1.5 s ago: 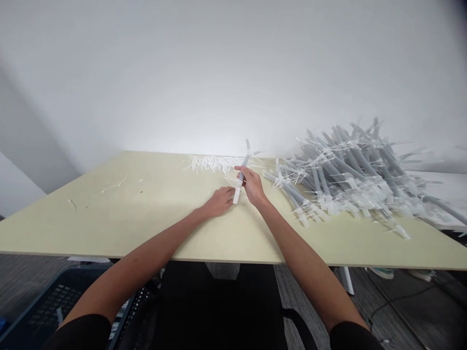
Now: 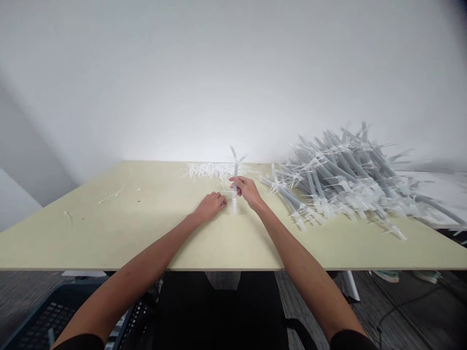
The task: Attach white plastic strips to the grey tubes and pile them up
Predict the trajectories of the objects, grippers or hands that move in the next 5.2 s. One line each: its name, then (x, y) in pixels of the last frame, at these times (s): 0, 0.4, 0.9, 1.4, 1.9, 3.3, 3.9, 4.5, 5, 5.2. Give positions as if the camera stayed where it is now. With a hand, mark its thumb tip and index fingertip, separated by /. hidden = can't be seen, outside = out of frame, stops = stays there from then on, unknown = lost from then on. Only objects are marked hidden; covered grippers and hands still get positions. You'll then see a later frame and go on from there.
left hand: (225, 204)/(226, 205) (222, 198)/(225, 196) (216, 187)/(214, 190) (224, 193)/(223, 198) (227, 195)/(224, 200) (225, 194)/(226, 196) (224, 194)/(226, 195) (233, 204)/(229, 196) (226, 198)/(228, 197) (223, 197)/(225, 198)
right hand: (235, 177)/(230, 181) (234, 178)/(230, 181) (234, 178)/(231, 181) (236, 178)/(234, 180) (234, 180)/(235, 187) (228, 187)/(230, 191) (231, 188)/(231, 193) (229, 187)/(231, 193) (228, 187)/(229, 192) (225, 188)/(227, 193)

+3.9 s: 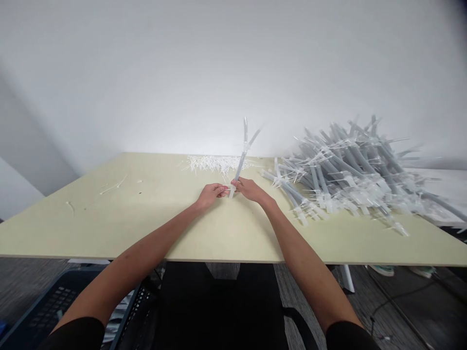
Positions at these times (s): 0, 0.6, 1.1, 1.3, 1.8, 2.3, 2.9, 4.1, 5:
left hand: (226, 187)/(228, 188) (235, 198)/(231, 190) (228, 191)/(229, 191) (225, 191)/(227, 191) stops
right hand: (233, 182)/(233, 187) (231, 180)/(232, 186) (230, 181)/(231, 186) (227, 181)/(229, 186) (226, 191)/(228, 185) (227, 191)/(228, 184) (226, 190)/(228, 186) (227, 184)/(228, 184) (227, 184)/(228, 184)

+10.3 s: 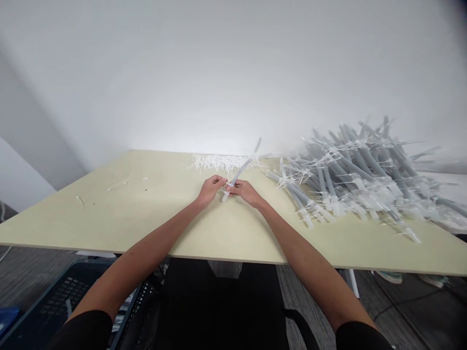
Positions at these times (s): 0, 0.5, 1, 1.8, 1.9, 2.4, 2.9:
grey Y-shaped tube: (241, 170) (238, 166) (233, 173) (223, 183) (224, 183) (222, 177) (269, 168)
white plastic zip tie: (225, 189) (224, 187) (222, 184) (223, 208) (223, 208) hidden hidden
left hand: (225, 180)/(226, 182) (224, 180)/(225, 184) (211, 171)/(217, 177) (225, 177)/(229, 177) (224, 176)/(229, 177) (222, 175)/(227, 174) (225, 180)/(229, 181)
right hand: (227, 189)/(227, 187) (227, 187)/(229, 186) (231, 183)/(225, 180) (226, 203)/(220, 198) (226, 203)/(219, 197) (222, 193)/(220, 189) (262, 164)/(261, 160)

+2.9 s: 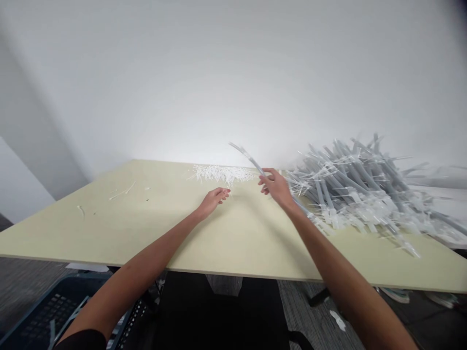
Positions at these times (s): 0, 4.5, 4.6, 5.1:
grey Y-shaped tube: hidden (123, 226) (162, 217) (232, 197)
left hand: (226, 191)/(230, 193) (120, 238)/(117, 232) (154, 231)/(151, 226) (222, 201)/(226, 200)
right hand: (262, 176)/(261, 173) (175, 222)/(175, 214) (186, 208)/(188, 198) (233, 177)/(231, 180)

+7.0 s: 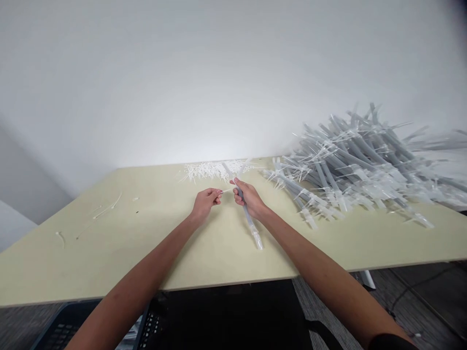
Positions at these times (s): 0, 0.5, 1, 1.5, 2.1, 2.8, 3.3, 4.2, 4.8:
grey Y-shaped tube: (244, 206) (244, 207) (244, 212) (246, 213) (247, 213) (246, 213) stops
white plastic zip tie: (225, 192) (210, 185) (225, 193) stops
left hand: (220, 190)/(222, 193) (210, 188)/(211, 189) (220, 192)/(223, 193) (223, 193)/(226, 193) (225, 195)/(226, 196) (225, 193)/(225, 197) (225, 192)/(224, 197) (225, 190)/(226, 194) (224, 190)/(228, 201)
right hand: (236, 181)/(233, 183) (242, 177)/(233, 184) (232, 186)/(231, 188) (235, 180)/(233, 188) (230, 187)/(235, 190) (233, 182)/(230, 184) (228, 190)/(229, 183) (231, 184)/(225, 181) (232, 182)/(224, 186)

